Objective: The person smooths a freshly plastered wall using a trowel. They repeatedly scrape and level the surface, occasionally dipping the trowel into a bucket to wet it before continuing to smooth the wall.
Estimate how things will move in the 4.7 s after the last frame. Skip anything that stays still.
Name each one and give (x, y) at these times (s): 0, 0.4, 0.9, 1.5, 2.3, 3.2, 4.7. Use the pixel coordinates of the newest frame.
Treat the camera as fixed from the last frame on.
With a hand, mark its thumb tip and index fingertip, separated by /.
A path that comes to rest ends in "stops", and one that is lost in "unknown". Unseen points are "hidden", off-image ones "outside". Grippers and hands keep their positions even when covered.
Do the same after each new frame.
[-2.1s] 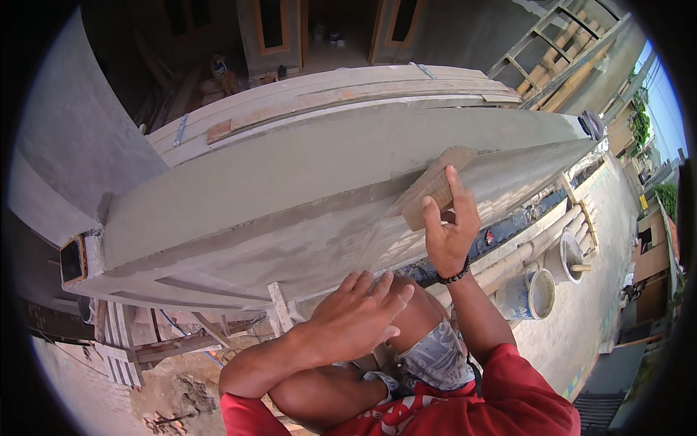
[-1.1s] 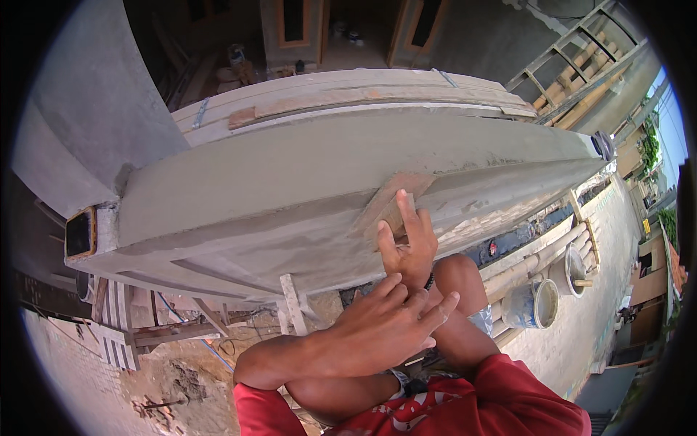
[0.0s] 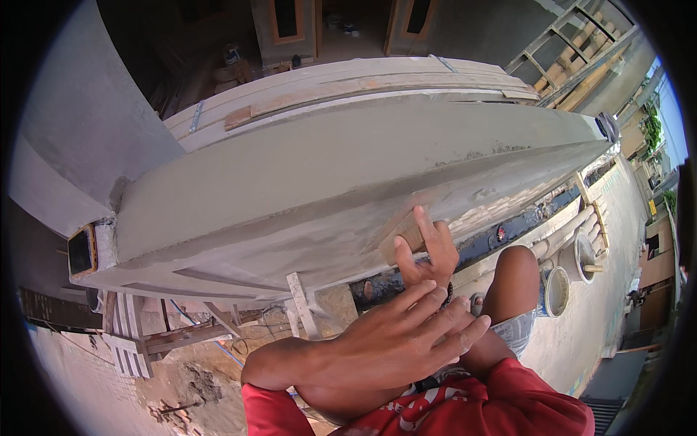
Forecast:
steel trowel with wooden handle: (401, 232) (449, 252) (575, 282) (550, 308) (554, 159) (535, 152) (511, 207)
left hand: (447, 355)/(483, 322) (446, 338)/(477, 317) (425, 250)/(413, 234) (409, 219)/(401, 220) (467, 277)/(466, 270) (467, 275)/(466, 270) (457, 297)/(455, 293)
right hand: (392, 246)/(406, 211) (454, 263)/(463, 231) (578, 280)/(579, 274) (557, 304)/(558, 303) (568, 169)/(566, 139) (555, 161)/(547, 134) (509, 218)/(529, 193)

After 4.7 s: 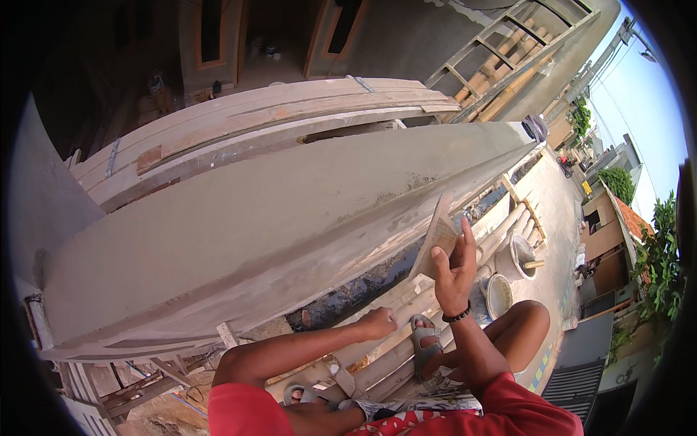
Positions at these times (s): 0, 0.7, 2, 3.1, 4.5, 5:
steel trowel with wooden handle: (438, 238) (454, 180) (507, 167) (422, 238) (419, 199) (441, 170)
right hand: (437, 250)/(457, 220) (473, 185)/(455, 153) (513, 167)/(508, 149) (419, 245)/(435, 218) (448, 201)/(426, 168) (460, 178)/(440, 145)

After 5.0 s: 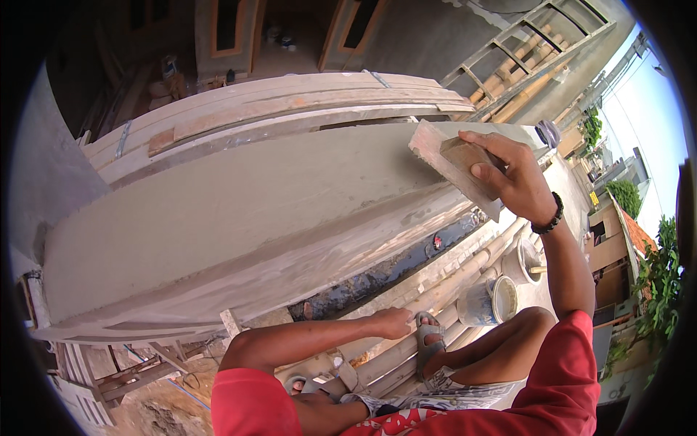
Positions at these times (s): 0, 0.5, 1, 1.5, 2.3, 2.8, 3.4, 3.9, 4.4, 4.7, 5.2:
steel trowel with wooden handle: (460, 165) (492, 160) (519, 172) (431, 195) (448, 197) (494, 191) (504, 167) (475, 179) (535, 162) (482, 200) (440, 230)
left hand: (409, 333)/(407, 323) (408, 330)/(406, 321) (404, 332)/(403, 322) (389, 335)/(386, 326) (385, 337)/(382, 327) (395, 332)/(393, 322) (395, 331)/(390, 321) (391, 333)/(386, 324) (385, 330)/(380, 323) (391, 333)/(385, 327) (388, 335)/(384, 327)
right hand: (478, 173)/(460, 139) (505, 165)/(499, 139) (526, 173)/(524, 155) (428, 213)/(449, 184) (438, 217)/(457, 191) (501, 205)/(509, 171) (512, 165)/(506, 147) (487, 182)/(478, 158) (538, 166)/(543, 153) (491, 198)/(503, 180) (437, 233)/(454, 208)

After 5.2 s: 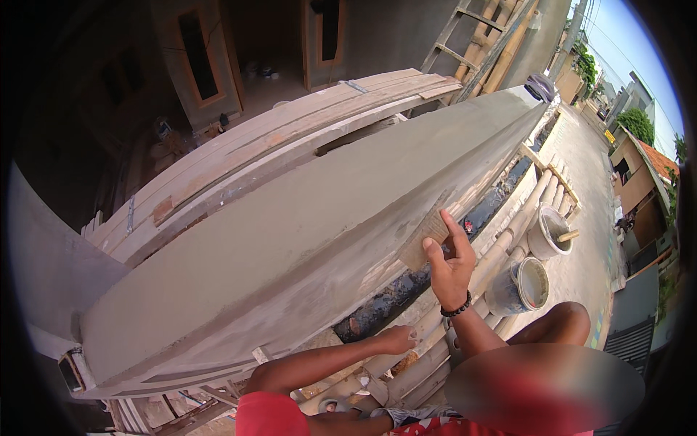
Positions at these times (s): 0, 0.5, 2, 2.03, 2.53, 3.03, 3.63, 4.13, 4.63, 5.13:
steel trowel with wooden handle: (426, 239) (405, 221) (392, 259) (412, 243) (424, 191) (401, 242) (530, 133) (479, 158) (348, 244) (489, 180)
left hand: (414, 344)/(411, 336) (413, 356)/(412, 347) (403, 367)/(402, 358) (403, 369)/(400, 360) (402, 365)/(400, 356) (415, 362)/(412, 356) (420, 354)/(420, 349) (422, 352)/(421, 344) (418, 352)/(418, 344) (416, 350)/(416, 342)
right hand: (423, 242)/(436, 212) (399, 242)/(413, 203) (392, 270)/(398, 237) (405, 253)/(415, 219) (423, 212)/(434, 181) (414, 251)/(417, 221) (533, 126)/(527, 110) (490, 153)/(480, 131) (370, 244)/(344, 209) (494, 185)/(500, 146)

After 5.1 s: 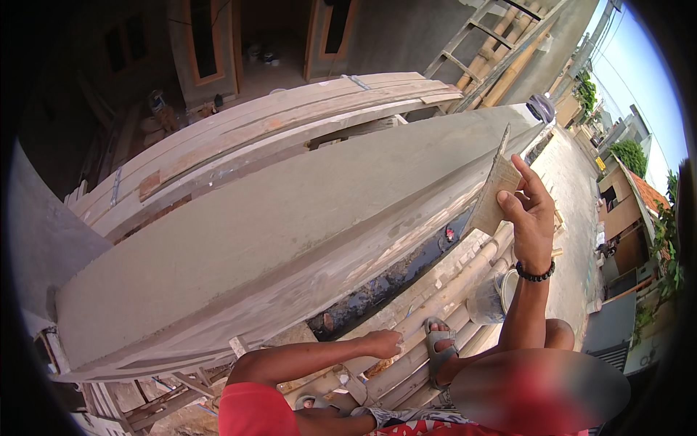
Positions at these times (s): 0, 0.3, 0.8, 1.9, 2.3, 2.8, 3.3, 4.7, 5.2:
steel trowel with wooden handle: (493, 191) (429, 208) (487, 207) (472, 196) (376, 230) (318, 276) (292, 310) (455, 184) (442, 198)
left hand: (397, 352)/(396, 343) (397, 355)/(395, 346) (406, 354)/(404, 346) (400, 351)/(401, 342) (397, 356)/(398, 346) (389, 367)/(393, 365) (324, 387)/(324, 376) (337, 370)/(334, 359) (339, 367)/(333, 357)
right hand: (498, 196)/(507, 160) (428, 220)/(448, 179) (491, 212)/(494, 172) (482, 203)/(492, 167) (379, 253)/(394, 211) (329, 295)/(331, 254) (312, 326)/(305, 291) (468, 180)/(445, 154) (458, 190)/(436, 167)

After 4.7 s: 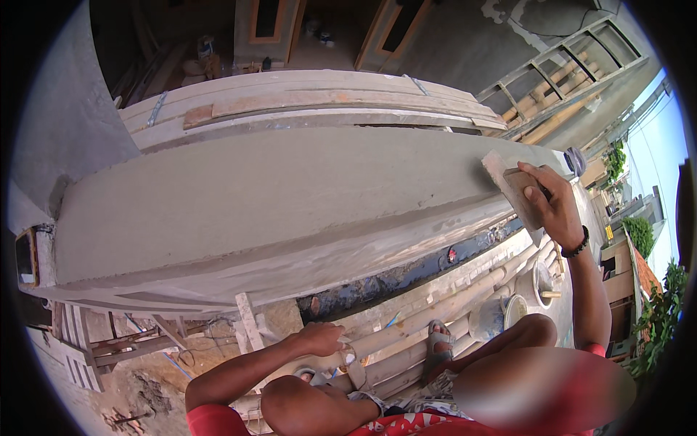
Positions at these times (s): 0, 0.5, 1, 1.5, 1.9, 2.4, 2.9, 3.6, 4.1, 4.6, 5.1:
steel trowel with wooden handle: (516, 193) (503, 202) (485, 198) (457, 232) (390, 265) (431, 245) (516, 220) (528, 188) (461, 234) (426, 251) (470, 217)
left hand: (342, 348)/(339, 337) (345, 345)/(340, 334) (345, 344)/(342, 331) (345, 346)/(341, 332) (331, 352)/(328, 337) (333, 348)/(331, 335) (345, 347)/(343, 331) (344, 343)/(339, 330) (354, 339)/(351, 326) (343, 346)/(339, 332) (345, 342)/(344, 329)
right hand: (527, 193)/(516, 168) (517, 199)/(504, 176) (505, 196)/(491, 177) (462, 241)/(485, 207) (395, 276)/(414, 240) (425, 256)/(453, 221) (513, 234)/(522, 200) (541, 190)/(529, 174) (464, 248)/(485, 212) (417, 260)/(443, 223) (461, 232)/(481, 204)

